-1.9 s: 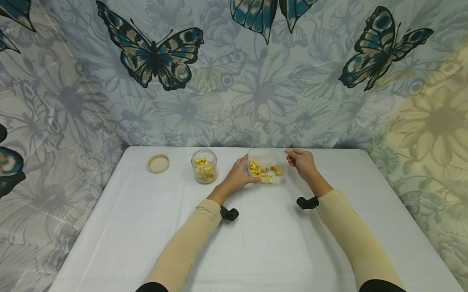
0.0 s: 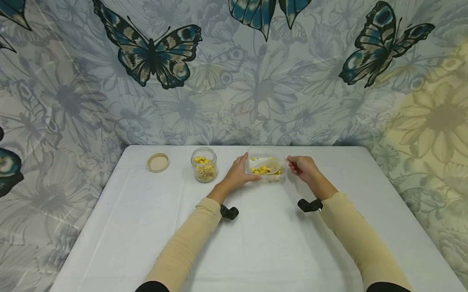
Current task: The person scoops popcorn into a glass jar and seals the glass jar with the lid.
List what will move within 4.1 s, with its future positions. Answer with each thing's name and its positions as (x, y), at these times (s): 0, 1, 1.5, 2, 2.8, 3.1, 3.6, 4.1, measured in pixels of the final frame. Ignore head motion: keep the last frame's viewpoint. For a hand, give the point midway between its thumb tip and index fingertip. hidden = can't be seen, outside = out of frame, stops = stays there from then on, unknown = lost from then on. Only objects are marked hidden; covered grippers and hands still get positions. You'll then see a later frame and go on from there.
translucent plastic scoop: (264, 165) (267, 164) (267, 164) (267, 163) (268, 161) (269, 159) (267, 155) (265, 151)
right hand: (293, 159) (298, 159) (299, 158) (300, 157) (302, 153) (302, 151) (300, 147) (298, 143)

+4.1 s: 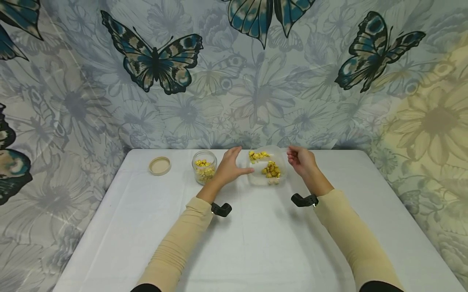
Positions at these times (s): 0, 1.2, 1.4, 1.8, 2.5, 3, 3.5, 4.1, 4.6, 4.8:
translucent plastic scoop: (264, 154) (250, 147) (246, 148) (239, 148) (232, 149) (229, 150) (226, 146) stops
left hand: (254, 158) (240, 153) (234, 152) (225, 152) (213, 157) (210, 162) stops
right hand: (296, 146) (281, 139) (277, 139) (269, 139) (260, 141) (257, 141) (250, 133) (244, 127) (247, 128) (248, 128)

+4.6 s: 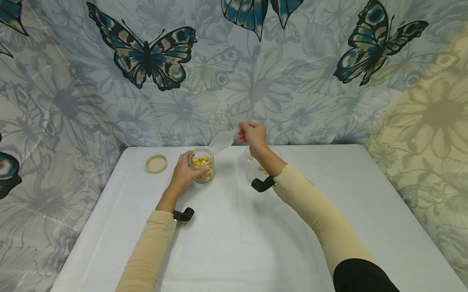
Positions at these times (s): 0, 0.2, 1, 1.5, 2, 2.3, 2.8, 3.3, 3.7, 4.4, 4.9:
translucent plastic scoop: (222, 142) (223, 142) (226, 140) (228, 140) (240, 141) (249, 143) (260, 149) (264, 158) (265, 162) stops
right hand: (244, 124) (245, 124) (252, 124) (255, 126) (269, 129) (279, 133) (290, 139) (295, 148) (294, 151) (292, 157) (293, 157)

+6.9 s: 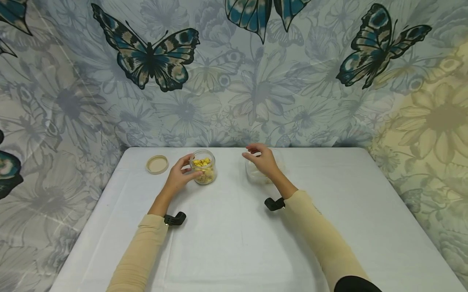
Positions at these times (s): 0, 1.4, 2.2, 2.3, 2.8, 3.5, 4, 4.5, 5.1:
round beige jar lid: (157, 164) (157, 164) (157, 164) (157, 164) (157, 164) (159, 164) (161, 164) (168, 162) (175, 160)
left hand: (203, 163) (201, 165) (194, 162) (190, 161) (173, 159) (163, 164) (165, 165) (172, 162) (181, 160)
right hand: (250, 151) (213, 161) stops

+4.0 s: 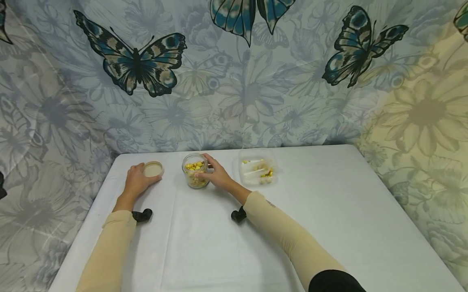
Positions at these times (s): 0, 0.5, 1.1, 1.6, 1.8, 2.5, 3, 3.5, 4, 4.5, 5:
round beige jar lid: (153, 170) (160, 167) (167, 165) (169, 163) (170, 160) (189, 157) (195, 160) stops
left hand: (157, 170) (164, 167) (173, 164) (177, 162) (179, 159) (199, 156) (205, 159) stops

